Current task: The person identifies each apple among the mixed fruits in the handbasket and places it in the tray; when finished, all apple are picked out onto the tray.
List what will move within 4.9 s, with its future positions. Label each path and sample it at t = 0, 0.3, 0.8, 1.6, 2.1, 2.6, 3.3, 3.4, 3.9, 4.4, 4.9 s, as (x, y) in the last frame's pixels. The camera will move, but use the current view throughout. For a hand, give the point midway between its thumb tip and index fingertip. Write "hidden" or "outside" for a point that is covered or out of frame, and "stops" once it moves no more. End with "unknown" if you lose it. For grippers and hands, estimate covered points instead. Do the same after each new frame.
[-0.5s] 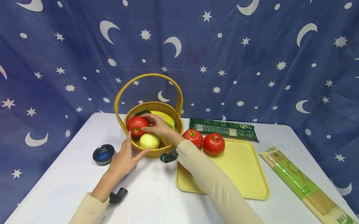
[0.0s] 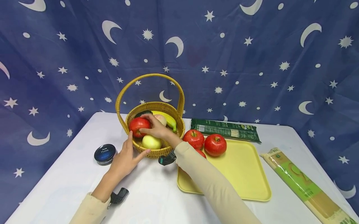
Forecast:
red apple: (139, 127) (139, 127) (140, 125) (141, 125) (142, 126) (143, 128) (144, 129) (146, 128) (152, 127) (158, 128) (166, 133)
right hand: (138, 123) (139, 124) (141, 121) (141, 125) (141, 125) (141, 126) (144, 126) (145, 125) (152, 124) (159, 125) (166, 130)

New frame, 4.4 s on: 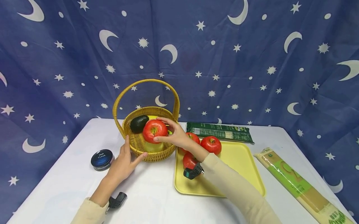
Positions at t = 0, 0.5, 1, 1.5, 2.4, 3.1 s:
red apple: (155, 131) (162, 136) (177, 141) (193, 140) (213, 149) (220, 162)
right hand: (156, 128) (163, 133) (177, 137) (194, 137) (215, 146) (221, 158)

